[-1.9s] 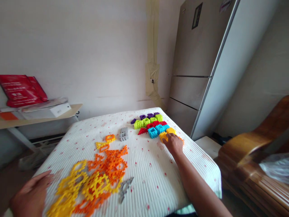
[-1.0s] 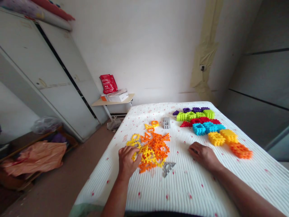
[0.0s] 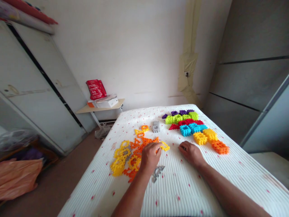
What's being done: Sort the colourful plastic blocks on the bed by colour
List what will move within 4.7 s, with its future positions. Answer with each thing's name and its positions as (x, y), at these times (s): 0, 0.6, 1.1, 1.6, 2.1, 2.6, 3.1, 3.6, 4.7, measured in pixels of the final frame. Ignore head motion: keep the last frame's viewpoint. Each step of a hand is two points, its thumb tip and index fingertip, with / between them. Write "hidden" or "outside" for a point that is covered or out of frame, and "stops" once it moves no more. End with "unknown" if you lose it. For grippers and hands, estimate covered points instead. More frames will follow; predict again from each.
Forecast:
yellow lattice square block: (164, 146) (169, 153) (173, 149) (179, 144) (182, 136) (200, 135) stops
left hand: (158, 147)/(164, 143) (159, 150)/(165, 143) (159, 148)/(163, 145) (159, 148)/(163, 146) (159, 148)/(162, 146) (159, 148)/(163, 146) (159, 148)/(163, 147) (158, 149)/(164, 147) (144, 132)/(145, 128)
right hand: (181, 146)/(180, 150) (177, 155)/(172, 147) (172, 156)/(170, 146) (181, 150)/(183, 146) (183, 142)/(186, 139) (200, 137)/(203, 137) (201, 137)/(203, 137) (201, 136)/(202, 135) (180, 148)/(180, 152)

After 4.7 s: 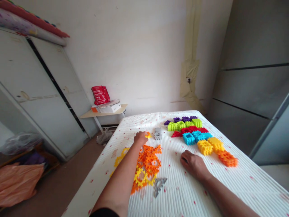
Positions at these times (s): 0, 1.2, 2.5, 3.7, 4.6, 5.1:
bunch of yellow and orange blocks: (146, 136) (141, 156) (142, 156) hidden hidden hidden
left hand: (146, 139)/(147, 134) (138, 162)/(141, 153) (137, 162)/(141, 150) (114, 153)/(116, 150) (118, 161)/(118, 159) (120, 162)/(119, 161)

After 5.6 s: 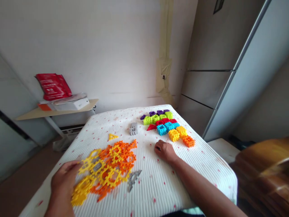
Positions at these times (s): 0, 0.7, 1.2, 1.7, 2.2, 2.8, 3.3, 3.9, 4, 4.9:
yellow lattice square block: hidden (142, 151) (149, 157) (148, 156) (157, 146) (156, 144) (173, 132) stops
left hand: (81, 162)/(79, 162) (136, 153)/(138, 156) (139, 159)/(145, 160) (132, 155)/(137, 157) (130, 154)/(135, 156) (131, 154)/(136, 156) (132, 154)/(136, 156) (131, 154)/(135, 155) (132, 154)/(135, 155) (91, 184)/(91, 171)
right hand: (157, 148)/(156, 150) (159, 145)/(157, 147) (157, 146)/(156, 147) (150, 162)/(146, 154) (156, 149)/(158, 145) (158, 148)/(157, 143) (174, 134)/(176, 131) (174, 135)/(175, 133) (174, 135)/(175, 133) (151, 160)/(148, 151)

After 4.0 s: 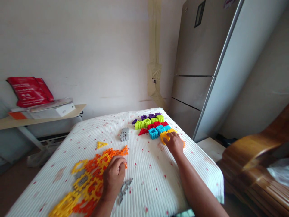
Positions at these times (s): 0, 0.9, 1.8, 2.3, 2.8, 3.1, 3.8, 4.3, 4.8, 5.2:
pile of yellow and orange blocks: (91, 180) (94, 181) (91, 176) (89, 176) (95, 172) stops
grey triangle block: (125, 189) (125, 189) (113, 182) (117, 180) stops
solid yellow square block: hidden hidden hidden hidden hidden (94, 166) (94, 166) (120, 157) (143, 156) (141, 155)
left hand: (121, 162)/(126, 163) (73, 203)/(74, 187) (68, 193)/(64, 174) (65, 192)/(58, 175) (93, 172)/(91, 154) (92, 171)/(96, 155) (95, 169)/(95, 157) (120, 159)/(118, 145) (127, 153)/(128, 144) (122, 154)/(124, 147)
right hand: (165, 138)/(166, 136) (142, 167)/(139, 157) (109, 193)/(103, 172) (118, 176)/(115, 161) (130, 164)/(127, 154) (130, 163)/(128, 153) (129, 163)/(128, 152) (137, 151)/(136, 143) (149, 141)/(147, 142) (140, 162)/(143, 154)

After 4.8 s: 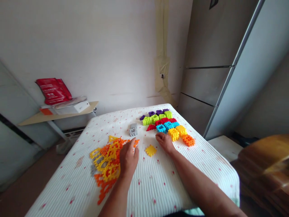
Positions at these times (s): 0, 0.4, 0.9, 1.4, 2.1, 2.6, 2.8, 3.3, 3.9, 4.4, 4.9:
solid yellow square block: (151, 151) (150, 151) (182, 123) (181, 128) stops
yellow square frame block: hidden hidden hidden hidden hidden hidden hidden (97, 167) (98, 164) (116, 153) (142, 148)
left hand: (136, 148)/(136, 139) (132, 148)/(133, 142) (131, 148)/(132, 142) (131, 148)/(133, 143) (127, 148)/(130, 144) (84, 169)/(88, 164) (91, 172)/(95, 167) (96, 173)/(99, 165) (95, 170)/(99, 164) (115, 157)/(114, 155) (139, 147)/(139, 148)
right hand: (157, 137)/(155, 138) (148, 156)/(151, 149) (179, 125)/(181, 122) (179, 129)/(182, 125) (181, 125)/(182, 123) (153, 147)/(151, 147) (151, 149)/(151, 151) (152, 148)/(152, 151) (152, 148)/(153, 152) (152, 147)/(151, 147) (144, 155)/(146, 146)

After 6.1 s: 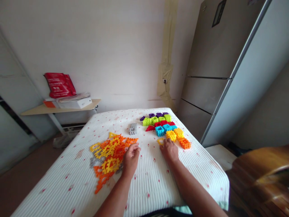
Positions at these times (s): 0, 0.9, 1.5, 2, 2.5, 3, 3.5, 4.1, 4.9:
yellow square frame block: hidden (105, 152) (134, 148) (140, 155) (141, 155) (161, 139) stops
left hand: (139, 148)/(139, 145) (107, 155)/(105, 152) (129, 146)/(132, 146) (134, 152)/(137, 149) (129, 153)/(134, 149) (131, 154)/(134, 150) (130, 153)/(135, 150) (121, 146)/(124, 142) (115, 136)/(115, 137)
right hand: (163, 145)/(164, 144) (154, 146)/(155, 148) (153, 149)/(153, 152) (152, 151)/(151, 150) (139, 160)/(143, 154) (160, 144)/(162, 141) (163, 144)/(164, 142) (152, 148)/(153, 152) (150, 151)/(150, 155)

